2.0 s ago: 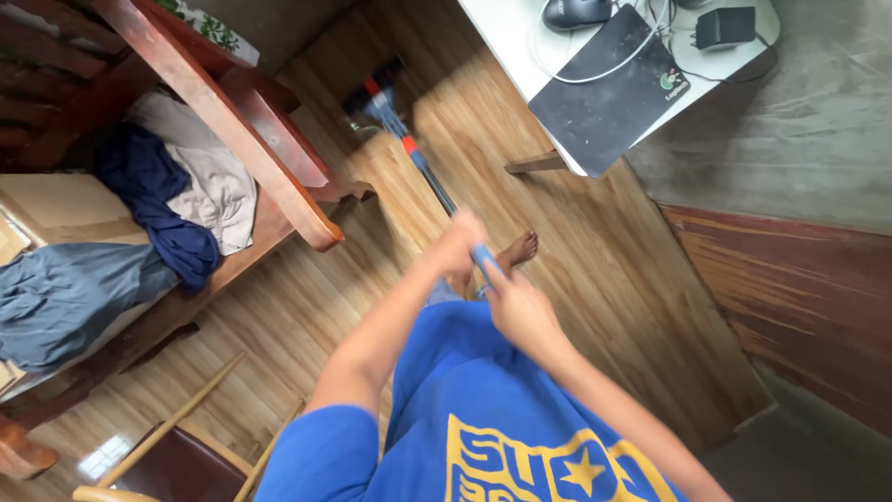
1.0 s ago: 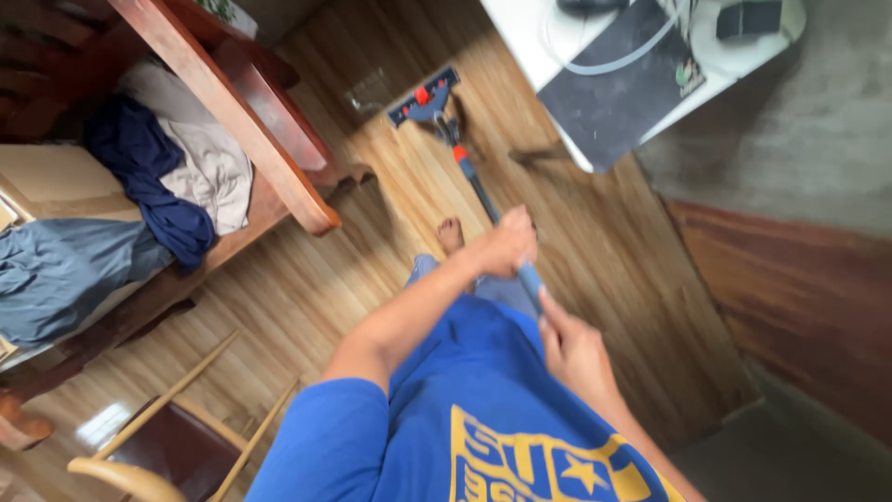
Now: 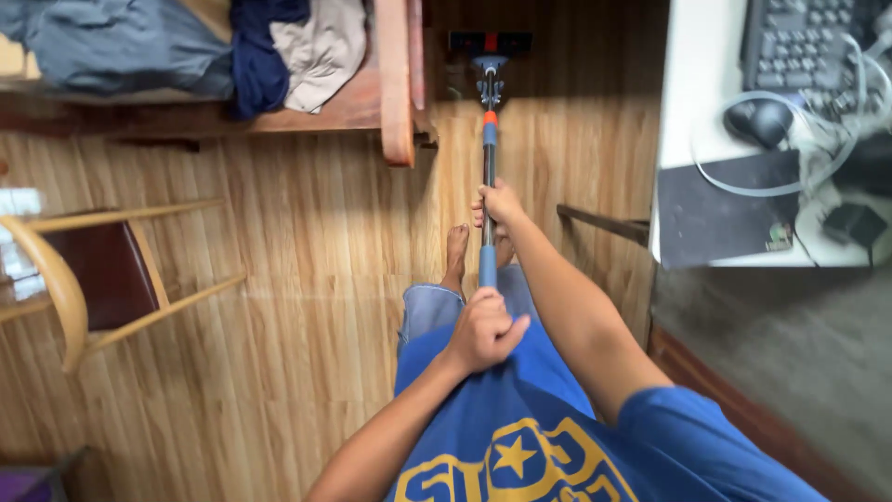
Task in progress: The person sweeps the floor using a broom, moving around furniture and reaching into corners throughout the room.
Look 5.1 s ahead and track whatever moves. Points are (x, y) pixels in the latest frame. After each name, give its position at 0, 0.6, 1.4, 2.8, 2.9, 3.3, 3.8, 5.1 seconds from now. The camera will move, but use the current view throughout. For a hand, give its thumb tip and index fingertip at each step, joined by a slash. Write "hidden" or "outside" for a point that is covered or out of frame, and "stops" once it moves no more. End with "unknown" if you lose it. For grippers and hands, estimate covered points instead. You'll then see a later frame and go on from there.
blue and orange sponge mop: (489, 167) (474, 244) (479, 250) (531, 187) (520, 193) (450, 360) (490, 195) (508, 310)
left hand: (532, 324)/(503, 337) (467, 408)/(458, 427) (458, 395)/(441, 411) (518, 303)/(507, 323) (504, 305)/(497, 324) outside (517, 311)/(524, 323) (554, 455)/(556, 483)
right hand: (482, 191)/(485, 188) (469, 273)/(481, 254) (489, 297)/(487, 284) (536, 229)/(528, 217) (528, 234)/(524, 225) (468, 398)/(460, 387) (516, 229)/(505, 222) (536, 352)/(522, 336)

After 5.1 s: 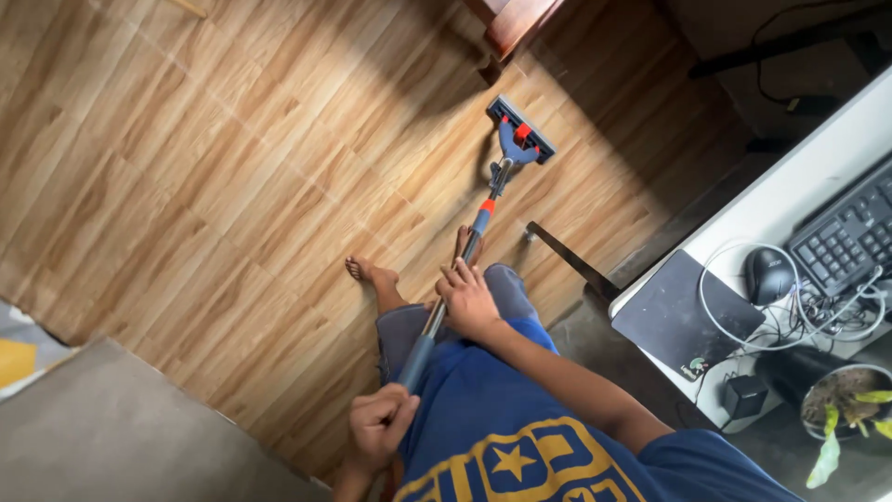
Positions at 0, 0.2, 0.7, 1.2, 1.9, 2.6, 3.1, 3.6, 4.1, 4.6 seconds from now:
blue and orange sponge mop: (470, 248) (520, 197) (478, 239) (544, 186) (413, 329) (473, 259) (544, 149) (482, 227) (531, 178) (325, 358)
left hand: (422, 389)/(403, 412) (482, 326)/(460, 342) (413, 379)/(414, 379) (498, 301)/(487, 317) outside (447, 456)/(414, 460) (506, 262)/(489, 276) (421, 360)/(411, 355) (477, 306)/(486, 286) outside/(232, 475)
right hand: (448, 304)/(447, 283) (504, 242)/(499, 230) (448, 297)/(445, 279) (514, 225)/(524, 221) (396, 367)/(397, 357) (450, 305)/(455, 299) (510, 198)/(520, 187) (457, 280)/(447, 276) (509, 234)/(506, 218) (320, 411)/(318, 400)

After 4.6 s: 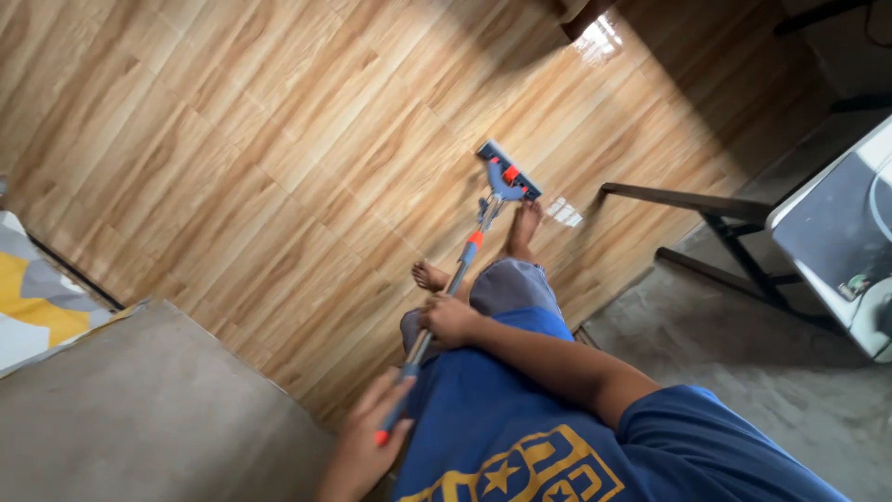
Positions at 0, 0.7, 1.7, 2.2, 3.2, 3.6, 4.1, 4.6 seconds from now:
blue and orange sponge mop: (459, 276) (402, 207) outside outside outside outside outside outside
left hand: (400, 423)/(398, 373) (356, 347)/(344, 315) (326, 71)/(319, 47) (305, 62)/(308, 64) outside outside outside outside
right hand: (434, 344)/(432, 333) (392, 266)/(388, 263) (359, 46)/(360, 33) (344, 10)/(343, 7) outside outside outside outside

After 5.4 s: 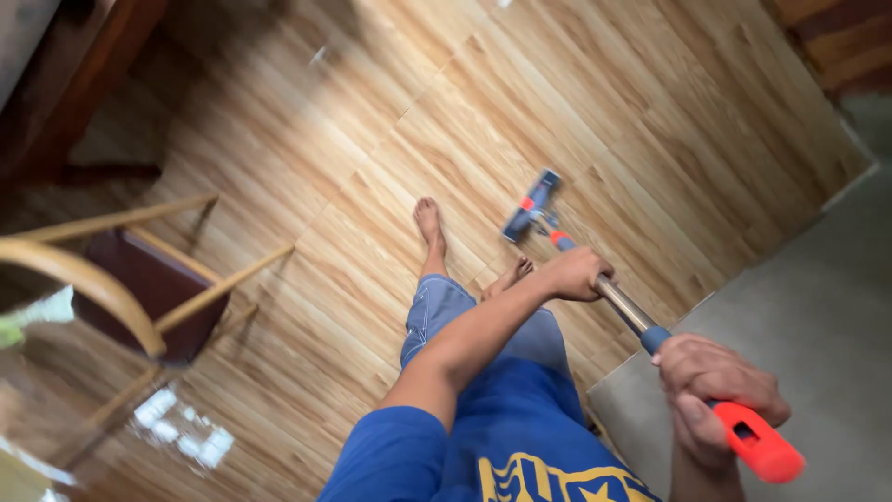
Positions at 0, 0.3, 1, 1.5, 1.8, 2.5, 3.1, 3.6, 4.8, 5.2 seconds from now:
blue and orange sponge mop: (602, 282) (498, 210) (498, 160) (620, 149) (592, 68) outside outside (819, 93) (796, 234) (822, 322)
left hand: (602, 289)/(598, 283) (501, 221)/(498, 214) (497, 194)/(491, 183) (592, 198)/(592, 192) (551, 123)/(556, 115) outside outside (685, 173)/(678, 153) (657, 225)/(659, 221) (671, 313)/(675, 300)
right hand: (671, 397)/(680, 392) (558, 315)/(572, 305) (571, 225)/(570, 232) (763, 215)/(759, 209) (756, 162)/(767, 160) outside outside outside outside outside

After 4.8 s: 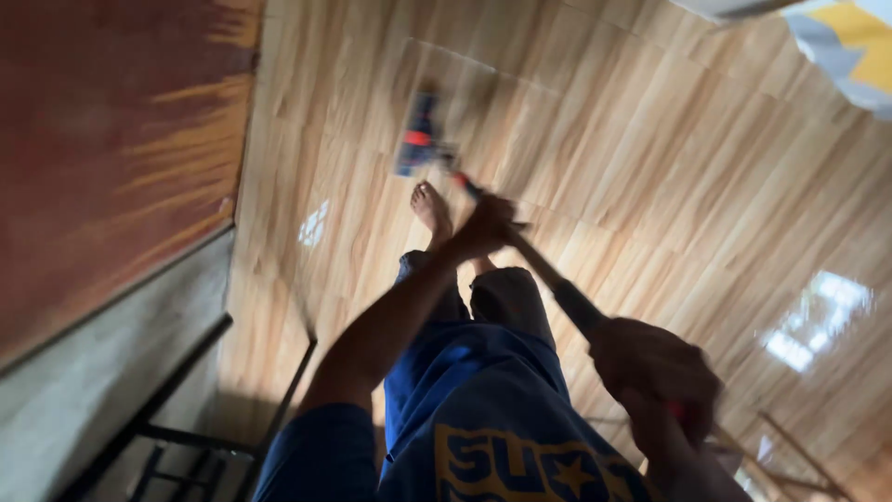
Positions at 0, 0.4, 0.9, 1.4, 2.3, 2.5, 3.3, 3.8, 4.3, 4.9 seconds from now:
blue and orange sponge mop: (513, 234) (604, 213) (416, 76) (711, 134) outside outside outside outside outside outside
left hand: (521, 234)/(516, 232) (616, 232)/(598, 223) (414, 92)/(399, 87) (654, 179)/(642, 170) outside outside (836, 140)/(878, 121) outside (865, 187)/(872, 188) (891, 255)/outside
right hand: (600, 373)/(598, 364) (608, 310)/(625, 300) (516, 158)/(493, 158) outside outside outside outside outside outside outside

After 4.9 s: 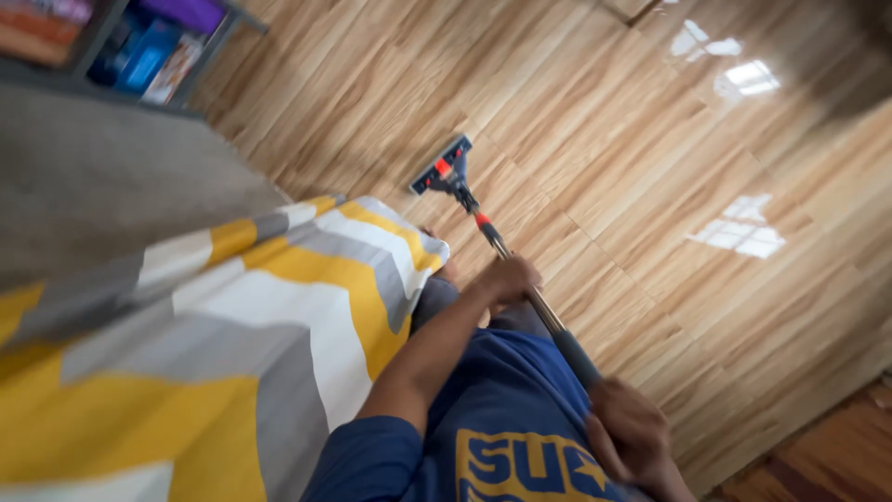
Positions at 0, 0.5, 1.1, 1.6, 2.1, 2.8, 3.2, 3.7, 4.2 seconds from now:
blue and orange sponge mop: (510, 262) (393, 77) (542, 251) (621, 362) (512, 153) (657, 284) (782, 111) outside outside
wooden chair with dark red seat: (641, 11) (641, 11) (641, 11) (641, 11) (641, 11) (641, 11) (641, 11) outside outside
left hand: (533, 292)/(528, 289) (415, 124)/(410, 124) (539, 296)/(534, 285) (623, 409)/(618, 406) (505, 198)/(499, 191) (591, 319)/(593, 317) (701, 157)/(702, 160) outside outside
right hand: (594, 407)/(598, 419) (399, 182)/(412, 193) (627, 386)/(609, 380) outside (559, 261)/(556, 256) (660, 440)/(656, 435) (773, 214)/(785, 211) (818, 86)/(809, 90) outside/(883, 92)

